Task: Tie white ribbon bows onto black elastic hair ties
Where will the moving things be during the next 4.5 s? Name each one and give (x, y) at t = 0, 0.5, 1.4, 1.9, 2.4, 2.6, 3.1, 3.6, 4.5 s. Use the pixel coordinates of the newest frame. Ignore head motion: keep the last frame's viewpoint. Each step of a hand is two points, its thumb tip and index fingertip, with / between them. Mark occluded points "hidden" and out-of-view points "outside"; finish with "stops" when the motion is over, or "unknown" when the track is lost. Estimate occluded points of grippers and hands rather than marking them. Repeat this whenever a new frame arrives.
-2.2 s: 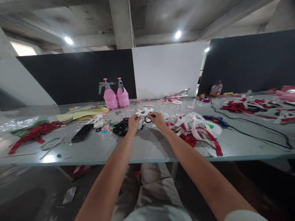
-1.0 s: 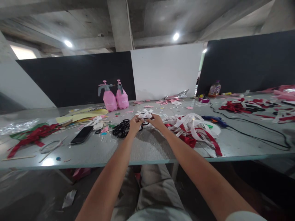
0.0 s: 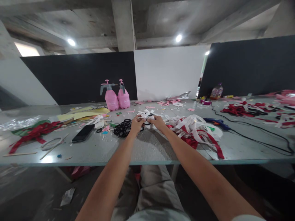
white ribbon bow on black hair tie: (146, 119) (146, 119) (144, 118) (146, 118) (146, 119) (146, 119) (147, 113) stops
left hand: (146, 119)/(143, 116) (146, 119)/(144, 118) (143, 118)/(140, 118) (143, 117)/(143, 116) (146, 119)/(144, 119) (146, 119)/(144, 119) (140, 118)/(140, 116) (138, 117)/(139, 117) (144, 119)/(144, 121)
right hand: (149, 120)/(147, 121) (148, 120)/(147, 121) (149, 118)/(148, 117) (149, 117)/(149, 117) (147, 119)/(146, 120) (146, 119)/(147, 121) (151, 109)/(154, 110) unknown

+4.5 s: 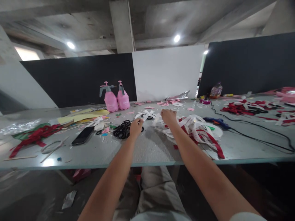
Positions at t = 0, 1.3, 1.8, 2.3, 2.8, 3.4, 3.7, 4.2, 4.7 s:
white ribbon strip: (160, 118) (144, 122) (146, 121) (147, 121) (146, 123) stops
left hand: (143, 120)/(144, 122) (146, 121)/(146, 120) (146, 122)/(146, 121) (146, 122)/(145, 122) (147, 124)/(145, 124) (149, 126)/(148, 126) (149, 126)/(147, 126) (149, 126)/(147, 127) (146, 123)/(147, 122)
right hand: (163, 115)/(162, 114) (147, 123)/(147, 123) (147, 121)/(148, 122) (150, 118)/(151, 119) (148, 118)/(149, 125) (148, 123)/(152, 126) (148, 122)/(152, 125) (148, 122)/(151, 125) (147, 122)/(149, 125)

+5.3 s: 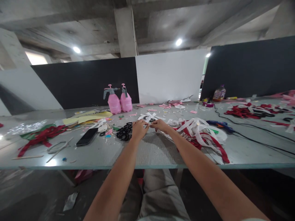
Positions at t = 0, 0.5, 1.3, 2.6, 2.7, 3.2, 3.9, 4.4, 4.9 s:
left hand: (149, 125)/(149, 126) (150, 129)/(149, 129) (148, 122)/(147, 124) (150, 127)/(150, 128) (150, 127)/(151, 127) (150, 129)/(150, 129) (153, 126)/(152, 127) (144, 121)/(144, 123) (144, 120)/(144, 121)
right hand: (150, 126)/(153, 129) (151, 129)/(151, 131) (151, 126)/(153, 128) (152, 127)/(153, 130) (152, 127)/(153, 129) (152, 129)/(152, 131) (152, 127)/(151, 129) (152, 120)/(157, 124) (154, 119)/(156, 121)

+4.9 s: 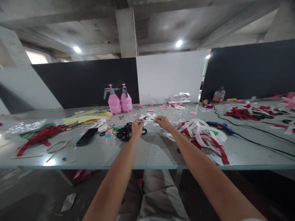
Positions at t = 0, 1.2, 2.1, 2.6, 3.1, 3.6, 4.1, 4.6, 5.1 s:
white ribbon strip: (148, 122) (147, 129) (149, 130) stops
left hand: (145, 121)/(144, 122) (149, 125)/(152, 124) (151, 126)/(151, 124) (151, 125)/(151, 123) (150, 127)/(151, 126) (149, 126)/(150, 126) (150, 125)/(151, 125) (150, 126)/(150, 129) (151, 127)/(151, 126)
right hand: (154, 120)/(156, 122) (150, 125)/(153, 126) stops

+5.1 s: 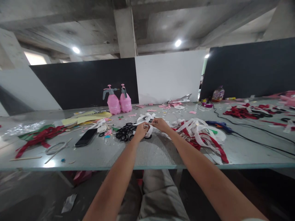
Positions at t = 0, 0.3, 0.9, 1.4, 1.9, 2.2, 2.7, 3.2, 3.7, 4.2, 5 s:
left hand: (151, 127)/(151, 126) (151, 126)/(149, 127) (152, 126)/(148, 128) (152, 125)/(149, 127) (152, 125)/(148, 128) (151, 123)/(149, 125) (149, 125)/(146, 125) (149, 125)/(148, 124) (149, 129)/(149, 129) (149, 129)/(148, 130) (144, 120)/(148, 128)
right hand: (151, 124)/(152, 125) (151, 125)/(152, 126) (151, 125)/(151, 126) (151, 125)/(151, 126) (151, 125)/(151, 127) (151, 123)/(152, 125) (150, 123)/(152, 128) (150, 126)/(148, 127) (150, 128)/(151, 131) (150, 129)/(154, 132) (149, 122)/(147, 123)

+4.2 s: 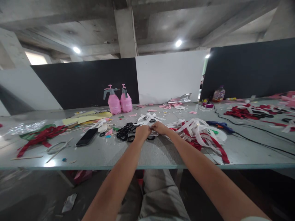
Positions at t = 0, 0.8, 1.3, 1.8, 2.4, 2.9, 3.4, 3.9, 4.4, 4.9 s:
white ribbon strip: (151, 130) (149, 124) (149, 131) (150, 137) (151, 136) (152, 128) (150, 131) (149, 134) (148, 134) (149, 136)
left hand: (150, 129)/(148, 130) (145, 120)/(149, 128) (146, 120)/(144, 118) (151, 122)/(148, 120) (152, 122)/(153, 125) (150, 123)/(151, 128) (152, 124)/(151, 125) (151, 124)/(150, 122) (148, 123)/(148, 122) (149, 126)/(149, 127)
right hand: (151, 129)/(155, 132) (150, 122)/(148, 123) (149, 125)/(147, 126) unknown

